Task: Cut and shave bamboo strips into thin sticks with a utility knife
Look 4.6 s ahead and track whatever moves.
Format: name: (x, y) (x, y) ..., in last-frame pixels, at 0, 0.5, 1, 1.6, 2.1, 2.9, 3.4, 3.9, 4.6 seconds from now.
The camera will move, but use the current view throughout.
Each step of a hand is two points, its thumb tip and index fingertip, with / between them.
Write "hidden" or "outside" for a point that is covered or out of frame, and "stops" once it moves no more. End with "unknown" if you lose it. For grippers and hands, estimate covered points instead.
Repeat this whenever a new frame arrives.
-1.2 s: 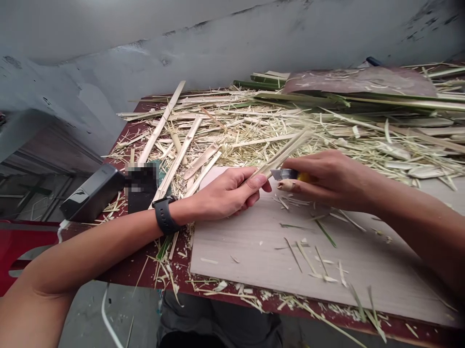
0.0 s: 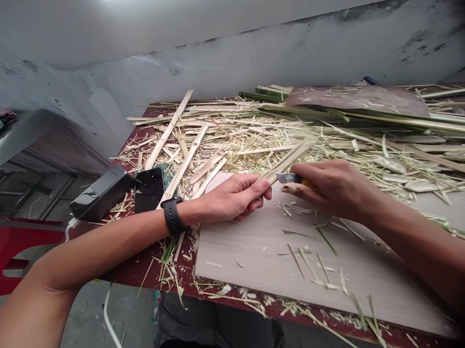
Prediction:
pale bamboo strip: (286, 162) (278, 162) (290, 166) (284, 160) (278, 162) (271, 158) (276, 161) (279, 155) (276, 158)
yellow utility knife: (298, 179) (314, 153) (429, 90) (294, 175) (315, 151) (308, 146) (302, 162) (288, 174) (313, 147)
left hand: (275, 179)/(268, 198) (271, 173)/(261, 192) (276, 179)/(264, 200) (273, 173)/(260, 195) (271, 171)/(258, 191) (275, 169)/(257, 187) (275, 169)/(256, 192) (271, 167)/(255, 191) (267, 166)/(254, 188)
right hand: (282, 186)/(302, 186) (290, 157)/(328, 164) (382, 102)/(410, 138) (279, 182)/(304, 185) (294, 156)/(328, 163) (289, 153)/(324, 161) (286, 167)/(312, 178) (270, 181)/(298, 183) (290, 151)/(326, 159)

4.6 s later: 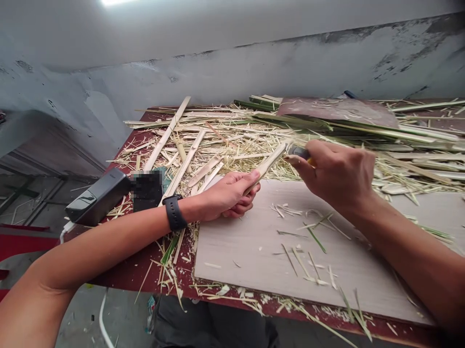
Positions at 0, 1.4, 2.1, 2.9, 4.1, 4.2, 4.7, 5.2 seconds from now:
yellow utility knife: (303, 153) (291, 167) (308, 155) (307, 158) stops
left hand: (262, 170)/(251, 191) (263, 172)/(253, 194) (265, 172)/(251, 194) (266, 174)/(253, 194) (270, 179)/(255, 196) (269, 179)/(255, 196) (269, 179)/(254, 196) (279, 180)/(253, 197)
right hand: (283, 157)/(314, 164) (276, 168)/(306, 176) (288, 159)/(320, 171) (285, 159)/(319, 174) (291, 161)/(323, 176) (291, 161)/(322, 177) stops

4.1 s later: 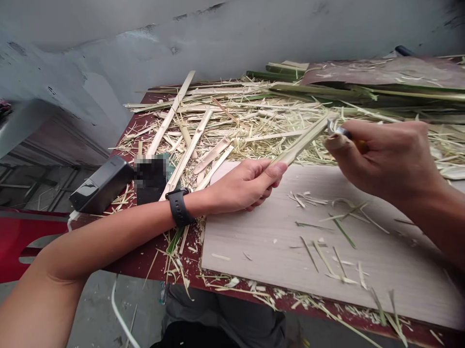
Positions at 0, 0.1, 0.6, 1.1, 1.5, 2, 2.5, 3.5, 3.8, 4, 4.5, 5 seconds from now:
left hand: (290, 163)/(271, 184) (289, 163)/(270, 183) (289, 163)/(270, 184) (305, 164)/(268, 184) (310, 169)/(269, 186) (312, 168)/(265, 186) (318, 169)/(265, 186) (317, 178)/(271, 187) (319, 180)/(271, 188) (318, 180)/(271, 188) (316, 180)/(272, 188) (311, 184)/(272, 189)
right hand: (321, 139)/(361, 158) (321, 140)/(360, 159) (324, 140)/(362, 162) (324, 141)/(357, 162) (324, 142)/(358, 162) (324, 142)/(356, 163) (322, 143)/(356, 164) (326, 143)/(355, 163) (324, 145)/(354, 164) (323, 145)/(355, 163) (326, 145)/(354, 163) (328, 147)/(352, 163)

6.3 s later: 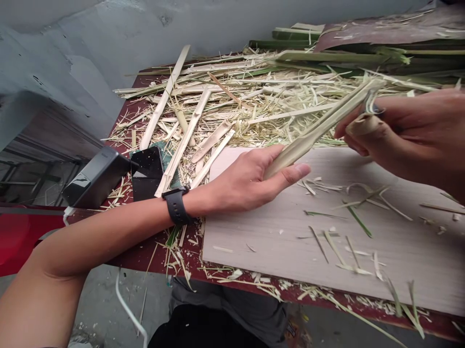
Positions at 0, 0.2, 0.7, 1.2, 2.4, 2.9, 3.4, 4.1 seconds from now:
yellow utility knife: (377, 110) (377, 111) (377, 112) (375, 117) (367, 121) (363, 124) (359, 129) (358, 130)
right hand: (348, 123)/(384, 143) (343, 126)/(383, 143) (343, 126)/(383, 143) (344, 129)/(385, 143) (336, 132)/(378, 145) (333, 136)/(389, 148) (329, 139)/(374, 151) (327, 144)/(372, 150)

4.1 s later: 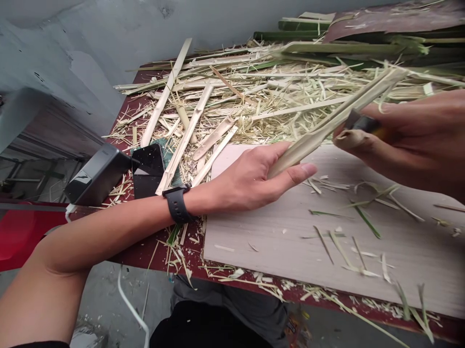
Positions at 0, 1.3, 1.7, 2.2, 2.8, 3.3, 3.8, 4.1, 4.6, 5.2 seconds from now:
pale bamboo strip: (335, 123) (337, 120) (338, 120) (339, 120) (339, 120) (339, 118) (340, 120) (343, 118) (348, 118) (341, 117)
yellow utility knife: (371, 126) (357, 136) (357, 136) (351, 142) (354, 140) (354, 142) (352, 141) (354, 140) (355, 140) (352, 142)
left hand: (333, 174)/(290, 175) (348, 170)/(294, 176) (350, 171)/(294, 176) (337, 161)/(298, 176) (324, 174)/(291, 176) (330, 172)/(293, 176) (341, 166)/(296, 177) (331, 153)/(300, 177) (328, 154)/(297, 178) (317, 148)/(295, 177)
right hand: (336, 140)/(384, 147) (329, 153)/(337, 153) (329, 151)/(340, 153) (326, 154)/(347, 156) (334, 155)/(340, 154) (329, 155)/(340, 156) (331, 153)/(338, 154) (331, 157)/(333, 155) (334, 155)/(322, 152) (331, 157)/(338, 157)

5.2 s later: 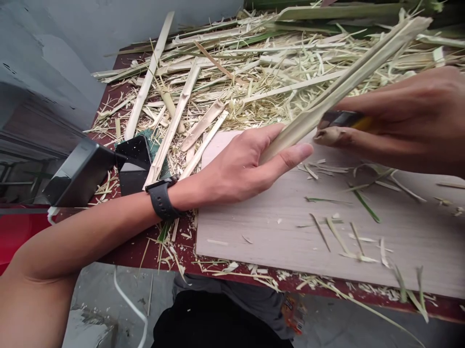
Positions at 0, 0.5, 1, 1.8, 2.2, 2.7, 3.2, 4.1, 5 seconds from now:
pale bamboo strip: (341, 87) (342, 88) (336, 90) (333, 92) (335, 93) (333, 91) (337, 92) (336, 95) (345, 90)
yellow utility knife: (352, 120) (360, 111) (349, 120) (353, 114) (359, 110) (347, 118) (349, 119) (350, 125) (349, 127)
left hand: (313, 127)/(290, 163) (327, 137)/(286, 164) (330, 143)/(286, 163) (324, 145)/(285, 161) (329, 149)/(286, 162) (330, 148)/(287, 161) (334, 150)/(288, 161) (337, 151)/(290, 164) (322, 152)/(296, 163)
right hand: (328, 137)/(335, 138) (329, 129)/(332, 132) (329, 132)/(338, 134) (327, 125)/(345, 129) (324, 128)/(338, 129) (325, 134)/(334, 134) (320, 133)/(345, 134) (328, 141)/(342, 141) (325, 146)/(330, 143)

